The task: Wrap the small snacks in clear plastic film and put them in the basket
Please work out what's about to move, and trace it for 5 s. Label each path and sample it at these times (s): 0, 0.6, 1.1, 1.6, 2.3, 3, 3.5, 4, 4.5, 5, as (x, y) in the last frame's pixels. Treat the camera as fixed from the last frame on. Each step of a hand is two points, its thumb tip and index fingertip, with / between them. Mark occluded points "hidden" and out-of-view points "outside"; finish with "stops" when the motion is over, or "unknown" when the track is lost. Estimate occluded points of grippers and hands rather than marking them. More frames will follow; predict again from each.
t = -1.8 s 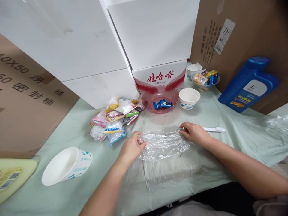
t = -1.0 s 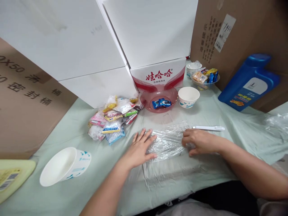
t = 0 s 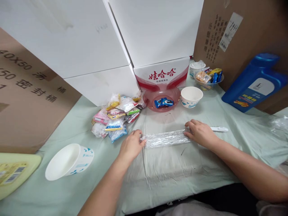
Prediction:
clear plastic film sheet: (166, 139) (179, 152) (177, 147) (175, 146) (171, 145) (168, 148) (169, 147) (172, 145) (168, 146) (186, 92)
left hand: (143, 139)/(143, 134) (155, 148)/(163, 140) (175, 173)/(178, 159) (175, 174)/(177, 160) (168, 166)/(169, 157) (164, 147)/(164, 146) (161, 153)/(167, 154) (164, 151)/(170, 151) (161, 149)/(167, 149) (160, 147)/(165, 144)
right hand: (186, 132)/(186, 128) (194, 156)/(188, 154) (179, 131)/(172, 130) (178, 153)/(168, 145) (176, 164)/(167, 143) (174, 164)/(175, 166) (176, 147)/(172, 147) (175, 140)/(172, 137) (174, 147)/(169, 146) (183, 91)/(181, 92)

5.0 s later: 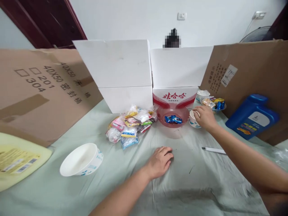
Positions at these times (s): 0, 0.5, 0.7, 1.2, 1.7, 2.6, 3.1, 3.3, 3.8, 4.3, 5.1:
clear plastic film sheet: (143, 115) (140, 116) (144, 117) (179, 151) (177, 152) (172, 153) (170, 155) (176, 154) (174, 167) (176, 170) (187, 165)
red and white snack packet: (143, 116) (140, 118) (144, 118) (180, 151) (178, 151) (176, 151) (179, 152) (179, 152) (179, 152) (178, 154) (184, 113)
white utility knife: (215, 150) (215, 150) (215, 150) (215, 150) (182, 150) (210, 137) stops
left hand: (169, 161)/(173, 158) (168, 162)/(173, 157) (167, 159)/(171, 156) (171, 159)/(179, 153) (171, 160)/(178, 154) (165, 147)/(164, 146) (151, 142)/(154, 136) (168, 153)/(168, 147) (182, 199)/(178, 196) (173, 167)/(174, 156) (169, 204)/(175, 169)
right hand: (193, 112)/(190, 112) (144, 122)/(140, 112) (152, 121)/(145, 116) (193, 164)/(186, 152) (189, 152)/(185, 150) (184, 157)/(180, 153) (204, 142)/(198, 134) (195, 147)/(190, 139) (193, 167)/(194, 170) (184, 160)/(180, 150) (186, 117)/(186, 110)

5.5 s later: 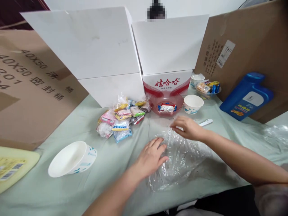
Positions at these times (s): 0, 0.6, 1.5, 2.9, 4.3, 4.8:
clear plastic film sheet: (178, 157) (175, 151) (171, 153) (172, 147) (169, 148) (168, 149)
left hand: (166, 158)/(167, 146) (173, 187)/(171, 168) (149, 166)/(152, 166) (171, 165)/(173, 146) unknown
right hand: (173, 127)/(170, 127) (194, 157)/(184, 146) (198, 160)/(196, 164) (189, 132)/(187, 128) (187, 140)/(184, 138) (188, 143)/(188, 141)

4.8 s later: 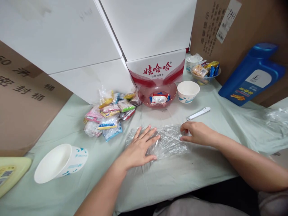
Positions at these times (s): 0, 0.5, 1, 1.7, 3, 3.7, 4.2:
clear plastic film sheet: (162, 142) (162, 143) (162, 143) (166, 142) (166, 134) (168, 138) (176, 147)
right hand: (182, 136)/(182, 133) (184, 134)/(183, 132) (186, 133)/(186, 132) (190, 124)/(184, 123) (190, 127)/(196, 133) (194, 138)/(185, 135) (180, 131)/(172, 135)

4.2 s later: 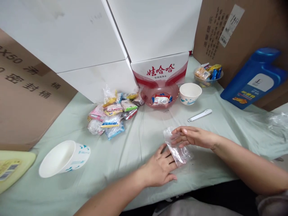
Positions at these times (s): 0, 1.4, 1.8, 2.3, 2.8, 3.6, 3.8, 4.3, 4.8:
clear plastic film sheet: (177, 147) (172, 144) (168, 140) (172, 142) (175, 140) (187, 93) hidden hidden hidden
yellow snack packet: (132, 96) (132, 96) (132, 96) (132, 96) (132, 96) (132, 96) (132, 96) (132, 96) (127, 89)
clear plastic film sheet: (132, 94) (132, 94) (132, 94) (132, 94) (132, 94) (132, 94) (132, 94) (132, 94) (127, 86)
left hand: (178, 180)/(185, 162) (167, 153)/(169, 148) (162, 148)/(166, 147) (164, 153)/(171, 153) (166, 153)/(173, 149) (159, 145)/(160, 146) (159, 145)/(161, 146) (159, 147)/(161, 145) (156, 141)/(158, 138)
right hand: (182, 131)/(174, 135) (181, 145)/(175, 135) (177, 153)/(177, 157) (173, 134)/(171, 135) (176, 133)/(173, 131) (185, 90)/(184, 91) (181, 91)/(184, 94) (133, 97)/(132, 84) (136, 90)/(131, 86)

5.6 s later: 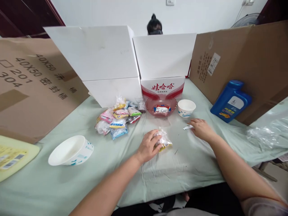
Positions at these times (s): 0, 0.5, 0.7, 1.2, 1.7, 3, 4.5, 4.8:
white utility knife: (190, 127) (172, 141) (189, 131) (202, 132) stops
yellow snack packet: (164, 143) (166, 143) (167, 141) (165, 136) (167, 136) (167, 136) (162, 103) (162, 103)
clear plastic film sheet: (163, 139) (166, 140) (167, 139) (165, 133) (167, 133) (173, 144) (162, 138) (162, 137)
left hand: (160, 144)/(162, 137) (162, 147)/(163, 136) (161, 145)/(161, 140) (150, 135)/(150, 134) (160, 145)/(162, 139) (164, 166)/(161, 158) (150, 136)/(147, 135) (149, 135)/(146, 130)
right hand: (190, 127)/(185, 125) (178, 140)/(173, 138) (185, 133)/(183, 130) (184, 126)/(181, 126) (176, 136)/(172, 131) (171, 142)/(168, 132) (186, 129)/(179, 133) (179, 135)/(178, 130)

